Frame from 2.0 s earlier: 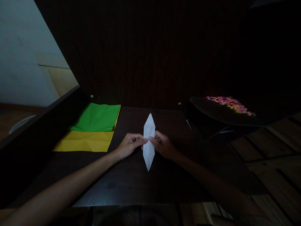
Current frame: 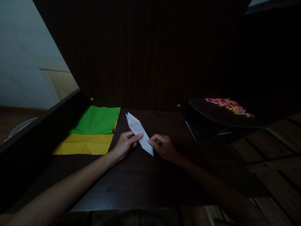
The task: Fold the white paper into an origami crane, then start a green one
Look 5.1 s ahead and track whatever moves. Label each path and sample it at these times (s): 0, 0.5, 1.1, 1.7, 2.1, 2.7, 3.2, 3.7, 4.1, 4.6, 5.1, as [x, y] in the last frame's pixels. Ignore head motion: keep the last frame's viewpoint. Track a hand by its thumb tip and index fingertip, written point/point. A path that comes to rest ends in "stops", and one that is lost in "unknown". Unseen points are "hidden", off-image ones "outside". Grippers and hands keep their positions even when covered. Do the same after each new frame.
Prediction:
folded white origami paper: [140, 134] [141, 136] [145, 142] [145, 142] [144, 142] [143, 142] [142, 140] [140, 136] [140, 136] [140, 135] [148, 142]
left hand: [144, 135]/[142, 139] [143, 135]/[141, 140] [147, 140]/[144, 146] [148, 142]/[146, 147] [148, 140]/[145, 147] [147, 139]/[144, 146] [146, 138]/[144, 145] [143, 133]/[139, 142] [142, 133]/[140, 140] [142, 133]/[141, 139] [147, 138]/[146, 147]
right hand: [149, 141]/[150, 145] [149, 141]/[150, 145] [149, 140]/[151, 147] [148, 143]/[153, 149] [148, 143]/[153, 149] [146, 145]/[153, 152] [146, 146]/[151, 150] [147, 145]/[152, 150] [149, 142]/[153, 149] [149, 142]/[151, 147] [151, 138]/[154, 144]

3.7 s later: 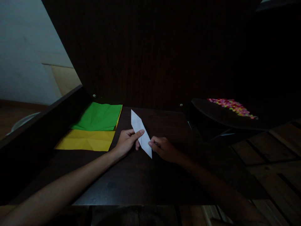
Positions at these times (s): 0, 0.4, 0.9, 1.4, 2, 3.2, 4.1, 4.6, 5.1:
folded white origami paper: [142, 134] [142, 134] [142, 134] [150, 140] [150, 141] [147, 153] [144, 158] [146, 145] [147, 140]
left hand: [145, 131]/[141, 140] [144, 131]/[142, 139] [145, 131]/[143, 138] [149, 136]/[147, 145] [150, 138]/[146, 146] [153, 147]/[153, 151] [153, 152]/[147, 154] [149, 139]/[149, 140] [147, 137]/[144, 124]
right hand: [149, 143]/[153, 149] [151, 140]/[155, 148] [151, 140]/[152, 146] [153, 137]/[156, 143] [151, 137]/[153, 143] [150, 138]/[154, 139] [155, 132]/[158, 145] [149, 142]/[151, 136] [151, 138]/[152, 128]

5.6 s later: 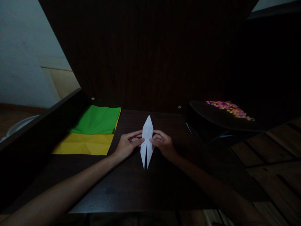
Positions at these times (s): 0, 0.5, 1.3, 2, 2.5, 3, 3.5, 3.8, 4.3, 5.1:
folded white origami paper: [147, 142] [147, 144] [148, 147] [148, 148] [149, 146] [150, 149] [149, 150] [149, 148] [149, 146] [150, 139]
left hand: [146, 140]/[145, 131] [146, 140]/[142, 138] [148, 142]/[144, 147] [147, 144]/[148, 146] [149, 144]/[148, 149] [150, 147]/[151, 151] [148, 144]/[148, 151] [150, 145]/[148, 151] [149, 147]/[148, 150] [147, 147]/[148, 146]
right hand: [150, 140]/[150, 132] [150, 140]/[153, 137] [149, 141]/[154, 143] [149, 140]/[154, 150] [153, 142]/[154, 152] [150, 144]/[153, 148] [152, 142]/[153, 144] [150, 145]/[154, 147] [150, 145]/[155, 149] [153, 147]/[152, 149]

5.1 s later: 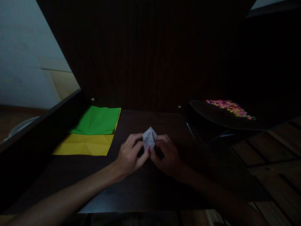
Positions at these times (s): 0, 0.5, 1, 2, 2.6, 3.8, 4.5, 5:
folded white origami paper: [150, 139] [147, 143] [148, 144] [146, 142] [142, 142] [148, 155] [148, 161] [146, 165]
left hand: [147, 147]/[148, 146] [144, 145]/[147, 143] [149, 153]/[150, 145] [149, 143]/[147, 147] [148, 144]/[144, 146] [151, 151]/[151, 149] [155, 157]/[154, 158] [155, 163]/[150, 164]
right hand: [152, 147]/[152, 149] [153, 151]/[147, 150] [151, 149]/[149, 149] [149, 149]/[153, 143] [151, 150]/[148, 149] [149, 144]/[154, 147] [149, 143]/[155, 155] [151, 142]/[159, 152]

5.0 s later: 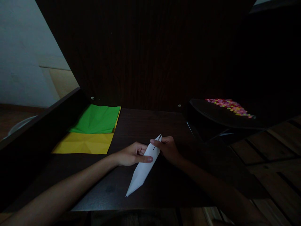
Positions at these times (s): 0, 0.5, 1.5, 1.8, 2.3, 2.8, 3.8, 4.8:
folded white origami paper: [145, 164] [144, 163] [144, 158] [145, 157] [147, 159] [145, 143] [143, 135] [142, 132]
left hand: [155, 162]/[150, 162] [155, 161]/[150, 162] [153, 154]/[149, 155] [153, 151]/[149, 154] [155, 155]/[148, 158] [146, 135]/[146, 140] [148, 139]/[144, 144] [147, 137]/[140, 143]
right hand: [151, 140]/[158, 151] [152, 138]/[158, 146] [148, 145]/[150, 146] [150, 142]/[152, 144] [155, 134]/[159, 140] [147, 143]/[150, 145] [147, 141]/[147, 146] [145, 143]/[146, 147]

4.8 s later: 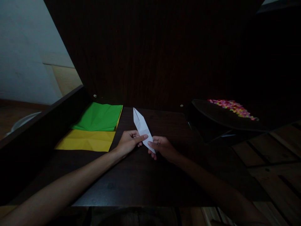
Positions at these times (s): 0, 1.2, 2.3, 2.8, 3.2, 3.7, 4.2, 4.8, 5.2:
folded white origami paper: [144, 131] [140, 127] [140, 133] [138, 131] [142, 136] [144, 139] [144, 141] [140, 131] [141, 126]
left hand: [149, 136]/[142, 141] [148, 135]/[141, 139] [143, 129]/[137, 139] [142, 127]/[136, 140] [148, 134]/[144, 139] [150, 137]/[146, 143] [148, 134]/[141, 144] [140, 126]/[139, 135] [142, 128]/[142, 130]
right hand: [147, 142]/[148, 145] [147, 141]/[147, 146] [149, 144]/[146, 149] [151, 142]/[148, 149] [149, 143]/[148, 146] [147, 147]/[146, 149] [146, 155]/[146, 153] [147, 146]/[144, 147] [151, 142]/[145, 133]

